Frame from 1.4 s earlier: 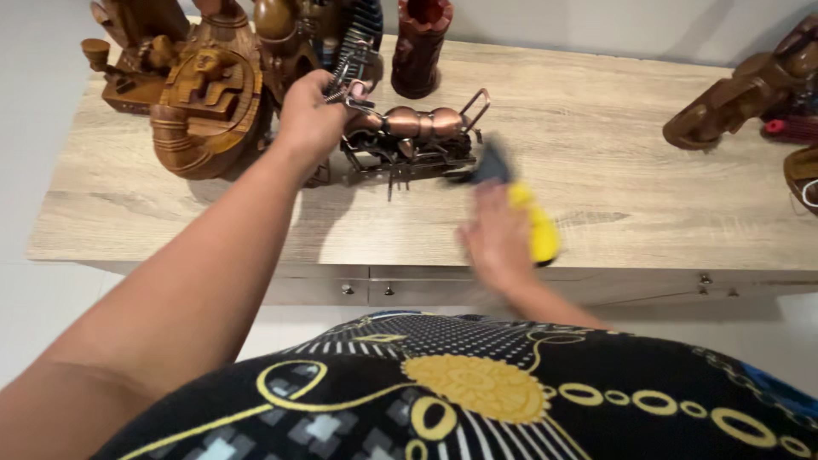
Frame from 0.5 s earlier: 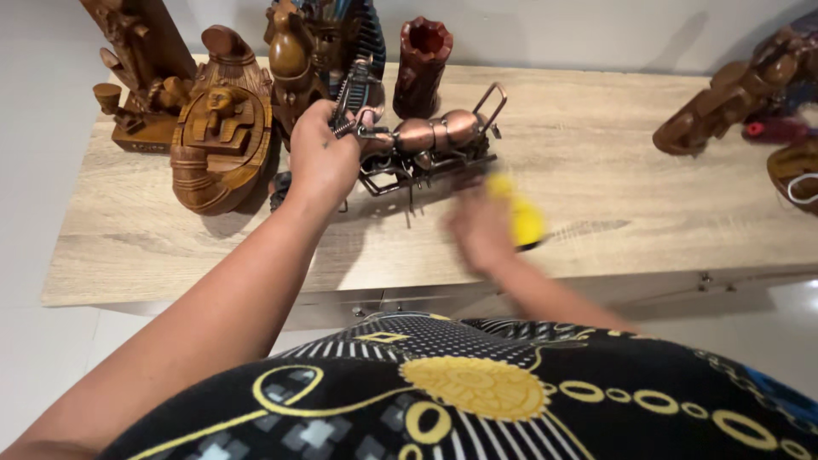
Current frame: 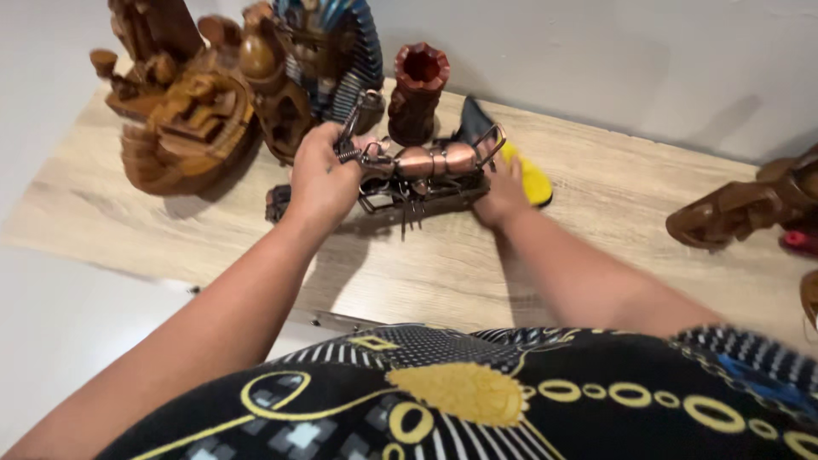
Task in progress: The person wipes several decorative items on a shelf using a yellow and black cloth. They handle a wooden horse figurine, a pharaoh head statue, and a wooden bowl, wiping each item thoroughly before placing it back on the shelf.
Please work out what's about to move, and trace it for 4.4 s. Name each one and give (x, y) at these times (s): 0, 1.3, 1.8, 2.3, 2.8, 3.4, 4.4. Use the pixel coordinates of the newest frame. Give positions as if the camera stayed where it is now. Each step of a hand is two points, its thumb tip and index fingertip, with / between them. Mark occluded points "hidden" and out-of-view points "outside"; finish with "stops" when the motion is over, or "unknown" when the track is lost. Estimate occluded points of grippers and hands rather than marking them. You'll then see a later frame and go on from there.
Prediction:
yellow and black cloth: (509, 156) (511, 236) (508, 274) (575, 266) (567, 283) (629, 268) (582, 171)
copper metal motorcycle model: (399, 176) (420, 174) stops
carved wooden seated figurine: (731, 211) (731, 211) (731, 211) (731, 211) (804, 199) (688, 225) (615, 253)
left hand: (376, 147)/(358, 142) (399, 192)/(377, 124) (493, 287)/(488, 220) (571, 255)/(557, 240) (631, 292)/(597, 257) (593, 224)/(634, 219) (589, 159)/(603, 178)
right hand: (463, 184)/(462, 154) (499, 226)/(525, 180) (534, 244)/(515, 215) (685, 227)/(671, 221) (787, 239)/outside (720, 249)/(692, 237) (652, 292)/(630, 246)

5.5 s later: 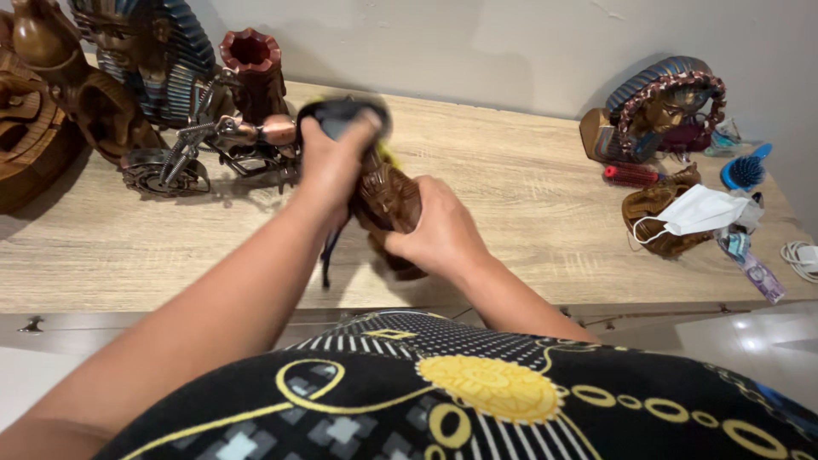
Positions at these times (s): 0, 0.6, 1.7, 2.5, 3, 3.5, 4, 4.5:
yellow and black cloth: (343, 118) (361, 140) (349, 145) (338, 109) (408, 155) (403, 197) (362, 250) (367, 230)
carved wooden seated figurine: (387, 198) (382, 201) (393, 195) (393, 182) (448, 139) (454, 131) (352, 170) (285, 176)
left hand: (357, 114)/(336, 117) (294, 112)/(320, 120) (369, 142)/(353, 136) (352, 120)/(365, 123) (437, 204)/(433, 189) (430, 223)/(417, 197) (306, 86)/(328, 97) (245, 158)/(220, 138)
right hand: (383, 240)/(412, 203) (433, 221)/(396, 221) (395, 247)/(406, 197) (443, 183)/(388, 190) (455, 159)/(443, 165) (462, 159)/(455, 150) (426, 201)/(388, 166) (371, 245)/(369, 206)

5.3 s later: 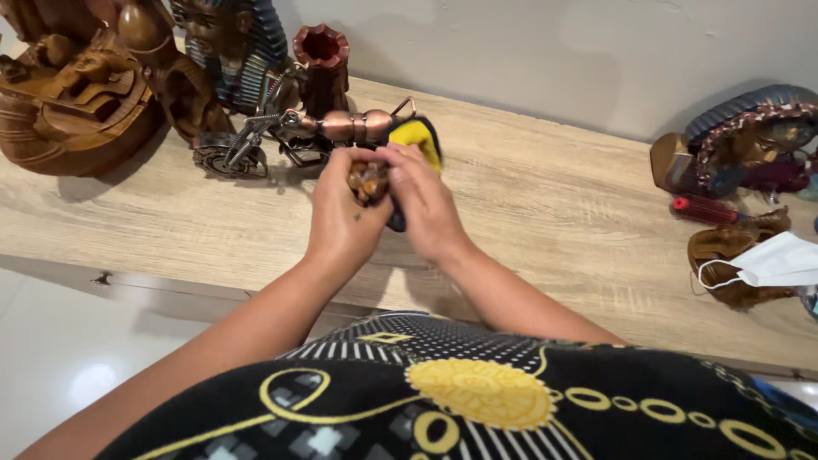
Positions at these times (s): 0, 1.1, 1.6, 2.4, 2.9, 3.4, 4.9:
yellow and black cloth: (415, 141) (430, 197) (435, 211) (413, 189) (451, 189) (421, 172) (433, 222)
carved wooden seated figurine: (369, 183) (395, 215) (397, 222) (378, 194) (388, 183) (375, 192) (400, 217)
left hand: (392, 192)/(372, 160) (403, 226)/(399, 192) (403, 240)/(409, 206) (403, 207)/(386, 175) (374, 194)/(357, 162) (361, 213)/(357, 176) (392, 253)/(396, 198)
right hand: (400, 171)/(386, 151) (423, 164)/(406, 172) (429, 177)/(412, 187) (435, 167)/(421, 155) (473, 173)/(468, 164) (422, 189)/(409, 181) (422, 174)/(419, 183)

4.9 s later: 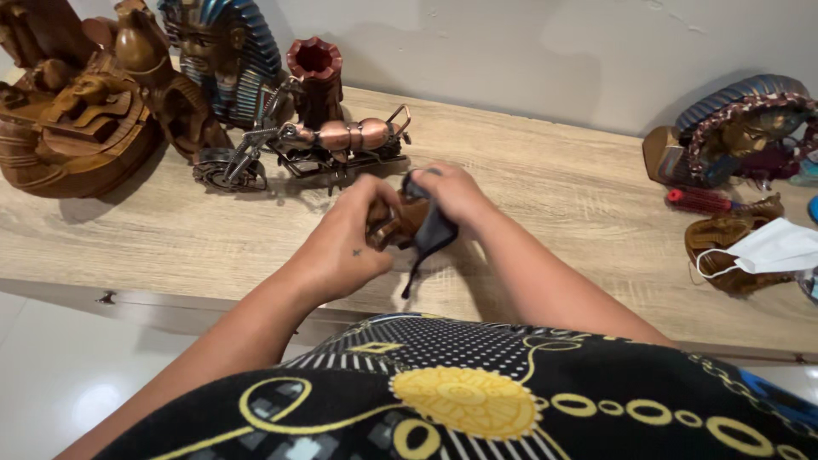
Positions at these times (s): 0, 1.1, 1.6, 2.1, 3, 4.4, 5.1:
yellow and black cloth: (429, 224) (413, 199) (390, 183) (449, 201) (428, 176) (396, 214) (412, 209)
carved wooden seated figurine: (394, 220) (395, 221) (397, 222) (404, 221) (404, 227) (377, 227) (383, 221)
left hand: (387, 256)/(388, 202) (391, 242)/(380, 231) (391, 244)/(369, 211) (366, 267)/(377, 198) (362, 266)/(358, 237) (362, 260)/(353, 231) (361, 257)/(356, 228)
right hand: (417, 175)/(414, 185) (406, 183)/(390, 180) (404, 192)/(394, 181) (441, 180)/(438, 172) (429, 194)/(432, 186) (399, 226)/(380, 205) (415, 226)/(409, 199)

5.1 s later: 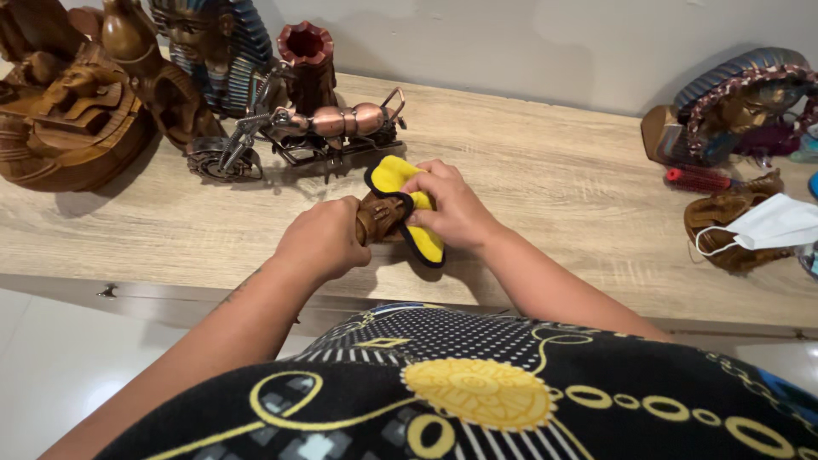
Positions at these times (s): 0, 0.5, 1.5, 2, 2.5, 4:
yellow and black cloth: (409, 204) (393, 203) (443, 200) (433, 221) (450, 197) (429, 191)
left hand: (359, 254)/(354, 225) (363, 252)/(348, 235) (355, 254)/(336, 233) (352, 255)/(342, 232) (357, 244)/(340, 249) (360, 256)/(344, 240)
right hand: (413, 222)/(406, 195) (395, 193)/(398, 194) (442, 174)/(434, 179) (439, 246)/(419, 177) (446, 205)/(435, 186) (415, 181)/(412, 178)

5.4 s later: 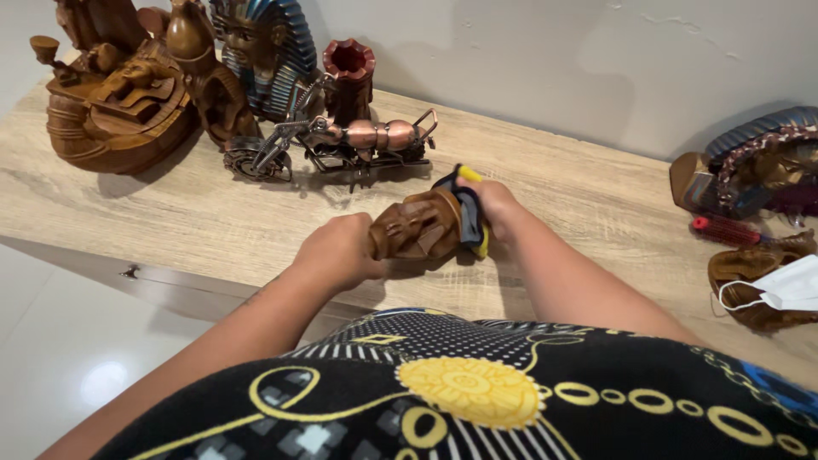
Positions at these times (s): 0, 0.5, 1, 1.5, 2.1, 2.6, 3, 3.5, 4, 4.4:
yellow and black cloth: (468, 211) (484, 159) (518, 149) (435, 212) (501, 141) (488, 221) (492, 203) (523, 120) (472, 187) (447, 137)
carved wooden seated figurine: (414, 229) (441, 213) (442, 195) (418, 188) (447, 192) (420, 193) (415, 208) (416, 196) (427, 201) (419, 200)
left hand: (378, 273)/(366, 244) (398, 247)/(393, 243) (397, 197)/(423, 239) (383, 202)/(406, 232) (409, 193)/(429, 235) (413, 222)/(389, 227) (411, 217)/(386, 181) (428, 186)/(406, 138) (447, 194)/(426, 138) (438, 205)/(435, 148)
right hand: (458, 176)/(449, 184) (477, 132)/(461, 150) (554, 113)/(512, 117) (458, 235)/(423, 210) (487, 132)/(466, 132) (512, 203)/(501, 182) (516, 176)/(499, 180) (568, 99)/(526, 92) (456, 189)/(446, 180) (452, 156)/(442, 147)

